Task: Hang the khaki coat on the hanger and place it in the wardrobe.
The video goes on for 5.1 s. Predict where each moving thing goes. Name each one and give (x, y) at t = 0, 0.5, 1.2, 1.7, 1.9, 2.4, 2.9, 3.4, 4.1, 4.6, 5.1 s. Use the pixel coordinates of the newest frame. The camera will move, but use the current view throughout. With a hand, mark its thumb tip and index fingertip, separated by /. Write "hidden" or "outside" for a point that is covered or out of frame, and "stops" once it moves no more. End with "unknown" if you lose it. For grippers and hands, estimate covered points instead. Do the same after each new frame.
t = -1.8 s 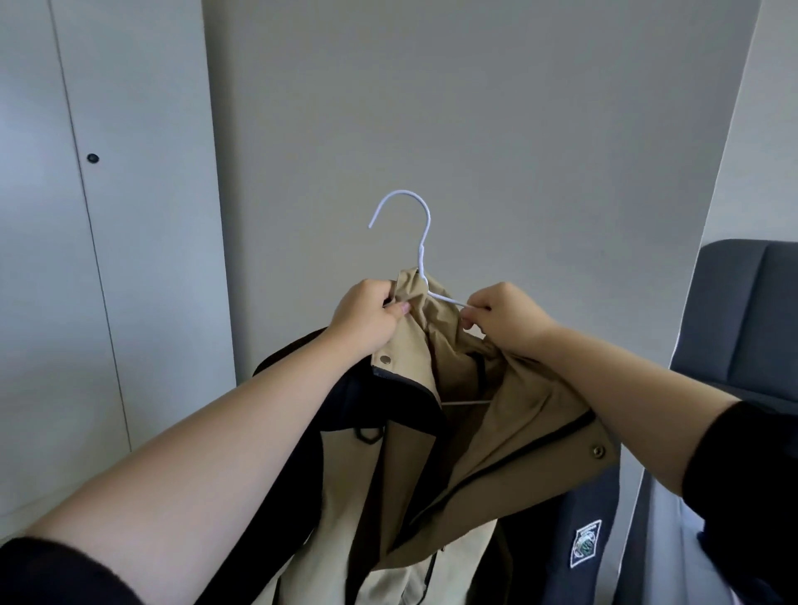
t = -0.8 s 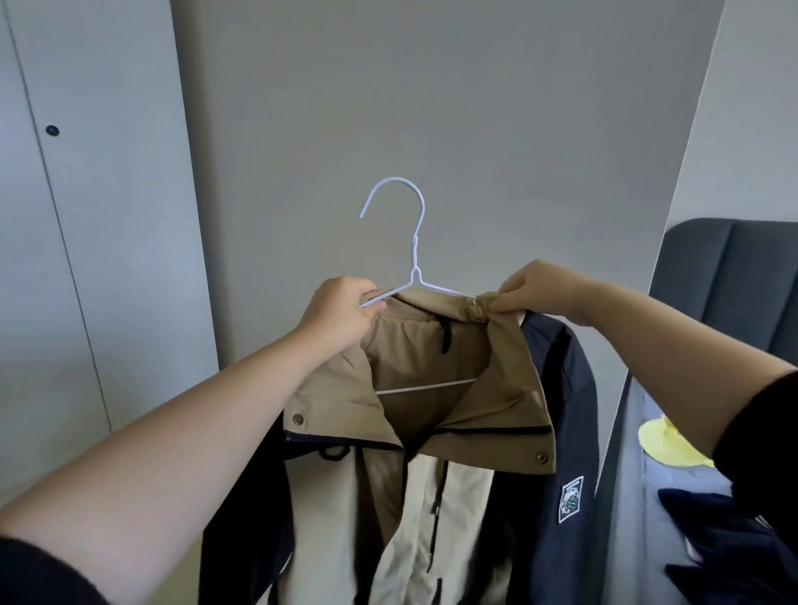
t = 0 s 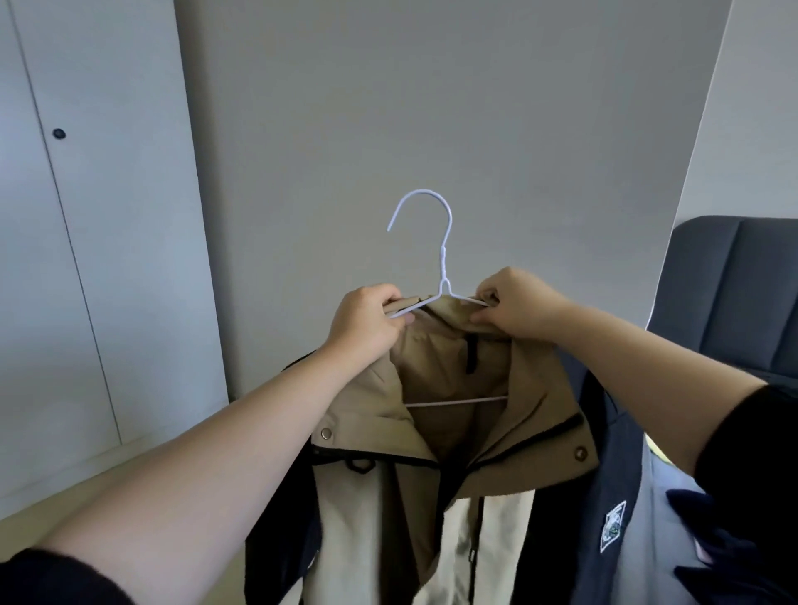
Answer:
khaki and black coat: (436, 493) (428, 497) (425, 502) (433, 500) (429, 498) (430, 495) (457, 502) (459, 477) (477, 508) (470, 512) (448, 520)
white wire hanger: (445, 288) (446, 285) (423, 297) (422, 294) (413, 286) (435, 282) (473, 280) (481, 264) (486, 287) (500, 285) (497, 307)
left hand: (410, 315)/(401, 315) (379, 304)/(365, 327) (402, 315)/(385, 331) (405, 313)/(401, 319) (397, 305)/(389, 315) (418, 295)/(402, 305) (391, 336)/(353, 347) (360, 318)/(357, 319) (433, 295)/(414, 320) (434, 302)/(424, 331) (438, 322)/(425, 337)
right hand: (471, 318)/(499, 313) (472, 307)/(505, 305) (507, 310)/(542, 317) (514, 333)/(535, 344) (555, 331)/(552, 335) (492, 316)/(510, 341) (537, 311)/(548, 327) (541, 304)/(564, 327) (509, 307)/(525, 327) (529, 303)/(553, 330) (595, 291)/(585, 281)

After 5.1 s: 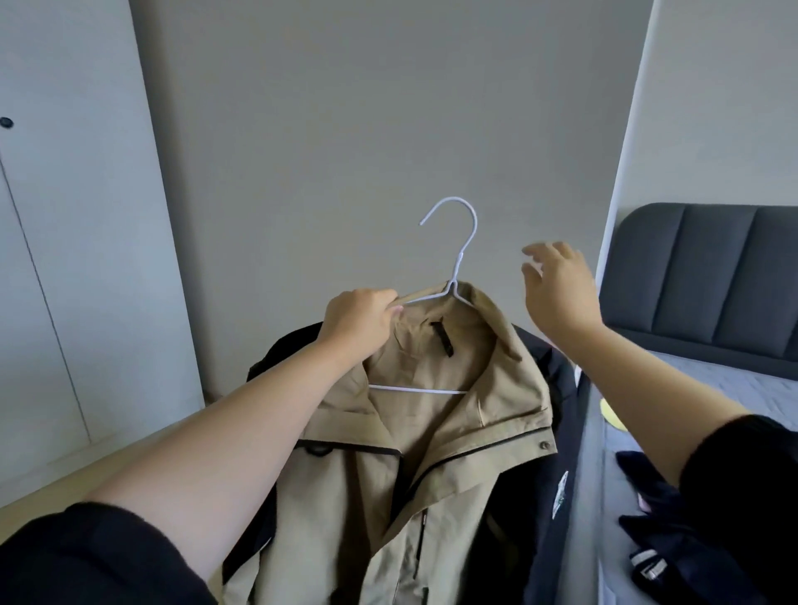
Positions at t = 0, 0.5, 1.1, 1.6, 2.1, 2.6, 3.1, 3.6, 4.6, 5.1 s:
khaki and black coat: (405, 474) (419, 463) (424, 461) (522, 403) outside outside outside outside outside outside
white wire hanger: (453, 287) (439, 262) (453, 266) (573, 157) outside outside (745, 435) (659, 463) stops
left hand: (395, 300)/(382, 314) (380, 282)/(367, 296) (393, 284)/(383, 299) (459, 215)/(447, 235) outside (755, 278)/(714, 291) (648, 453)/(638, 443) outside outside outside
right hand: (531, 267)/(525, 259) (551, 314)/(540, 304) (496, 319)/(507, 294) (691, 214)/(685, 192) unknown

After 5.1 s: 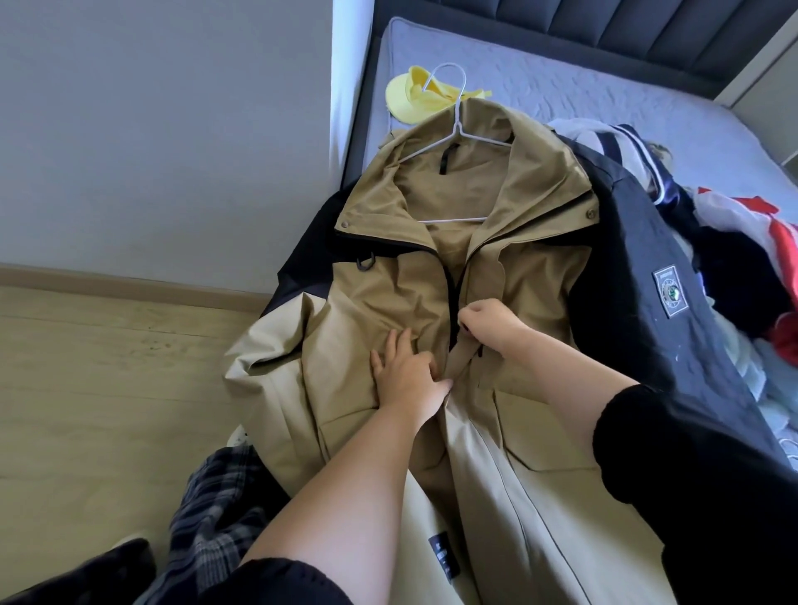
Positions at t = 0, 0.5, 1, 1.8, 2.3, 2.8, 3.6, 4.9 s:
khaki and black coat: (461, 355) (461, 355) (464, 354) (447, 356) (442, 350) (452, 352) (449, 344) outside
left hand: (451, 377)/(435, 375) (431, 377)/(423, 380) (465, 275)/(445, 280) (415, 299)/(404, 308) (390, 330)/(382, 338) (418, 221)/(401, 228) (436, 270)/(424, 275) unknown
right hand: (463, 315)/(463, 330) (460, 227)/(453, 242) (459, 236)/(459, 261) (455, 217)/(443, 240) (483, 143)/(463, 174) (445, 166)/(434, 201) (486, 163)/(493, 174) unknown

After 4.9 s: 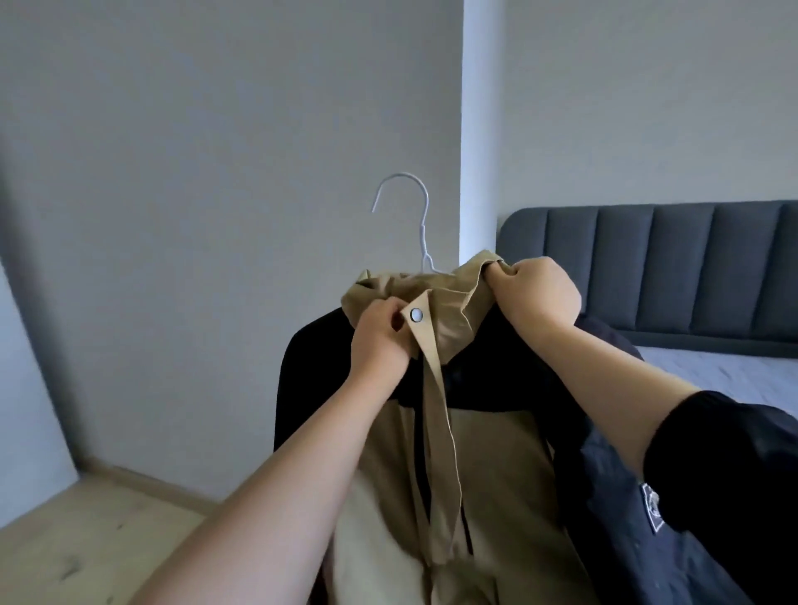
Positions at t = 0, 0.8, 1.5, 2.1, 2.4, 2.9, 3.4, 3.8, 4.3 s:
khaki and black coat: (449, 443) (208, 414) (149, 447) (215, 451) (234, 434) (251, 511) (204, 536) (150, 492) outside
white wire hanger: (426, 262) (187, 166) (146, 198) (212, 249) (224, 217) (218, 301) (180, 332) (123, 355) outside
left hand: (419, 304)/(419, 320) (153, 218)/(120, 211) (116, 229)/(96, 231) (158, 290)/(153, 283) (159, 277)/(137, 280) (218, 334)/(205, 351) (181, 350)/(171, 339) (120, 373)/(110, 377) outside
right hand: (498, 263)/(515, 296) (306, 187)/(309, 223) (230, 304)/(199, 272) (264, 276)/(271, 298) (289, 243)/(297, 265) (273, 308)/(279, 321) (235, 335)/(240, 341) (165, 358)/(171, 364) (18, 240)/(3, 240)

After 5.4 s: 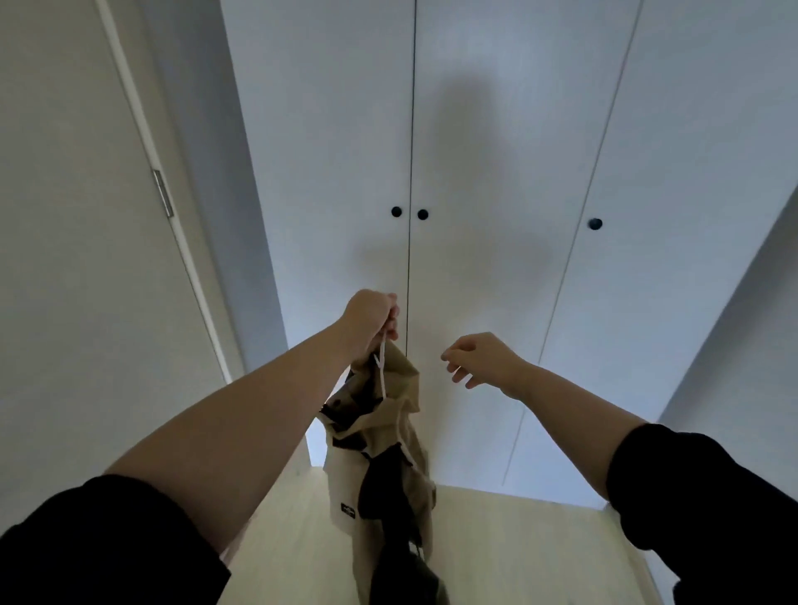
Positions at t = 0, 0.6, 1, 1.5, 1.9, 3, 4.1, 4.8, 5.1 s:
khaki and black coat: (380, 474) (324, 312) (316, 312) (329, 349) (403, 380) (505, 442) (457, 339) (379, 385) (312, 392)
white wire hanger: (382, 357) (330, 250) (322, 255) (341, 284) (412, 309) (512, 329) (474, 254) (373, 287) (305, 288)
white wardrobe door with black knob: (493, 237) (493, 237) (503, 222) (503, 231) (549, 249) (516, 334) stops
white wardrobe door with black knob: (334, 225) (334, 225) (334, 225) (334, 225) (334, 225) (334, 225) (335, 204) (252, 254) (225, 241)
left hand: (395, 300)/(395, 308) (351, 218)/(341, 224) (348, 226)/(338, 231) (372, 251)/(363, 259) (436, 271)/(429, 277) (515, 287)/(527, 282) (397, 267)/(397, 270) (269, 324)/(269, 325) (196, 319)/(202, 326)
right hand: (446, 355)/(444, 363) (420, 227)/(425, 204) (419, 219)/(420, 214) (437, 236)/(437, 246) (505, 292)/(522, 301) (508, 372)/(516, 374) (477, 281)/(476, 286) (370, 312)/(381, 313) (310, 313)/(321, 316)

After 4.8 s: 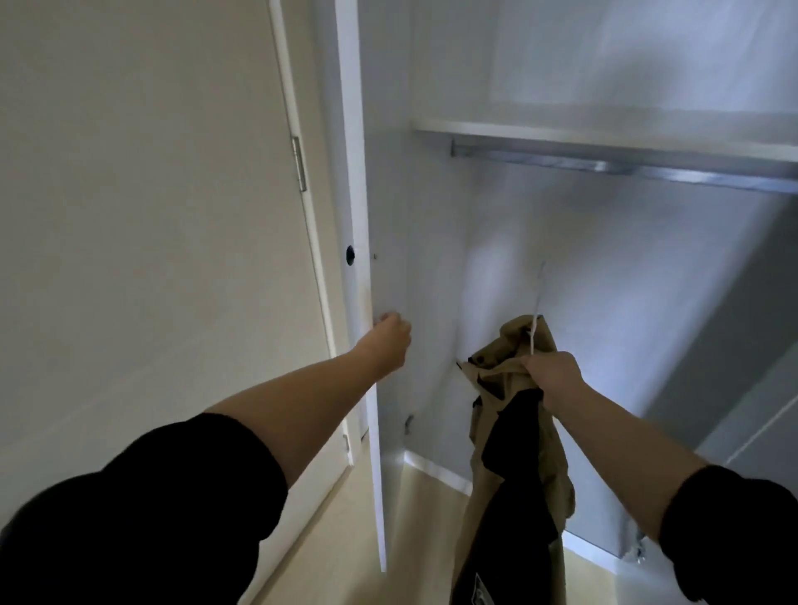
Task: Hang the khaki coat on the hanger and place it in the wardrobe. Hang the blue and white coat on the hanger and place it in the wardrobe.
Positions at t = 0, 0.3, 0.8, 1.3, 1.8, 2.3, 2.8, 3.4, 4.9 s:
khaki and black coat: (514, 468) (422, 450) (354, 410) (386, 361) (448, 328) (454, 272) (447, 268) (461, 271) hidden
white wire hanger: (534, 329) (439, 314) (411, 285) (451, 254) (493, 224) (480, 176) (468, 173) (471, 185) hidden
white wardrobe door with black knob: (380, 250) (353, 228) (329, 188) (329, 188) (329, 188) (329, 188) (329, 188) (329, 188) hidden
left hand: (385, 348)/(385, 347) (307, 324)/(312, 330) (349, 307)/(340, 321) (411, 300)/(400, 308) (455, 253)/(444, 260) (457, 205)/(450, 215) (454, 209)/(446, 219) (446, 245)/(449, 239) unknown
right hand: (519, 360)/(532, 360) (438, 344)/(450, 347) (403, 304)/(410, 303) (438, 283)/(436, 278) (470, 244)/(471, 244) (474, 193)/(473, 191) (479, 197)/(478, 200) (507, 243)/(505, 247) unknown

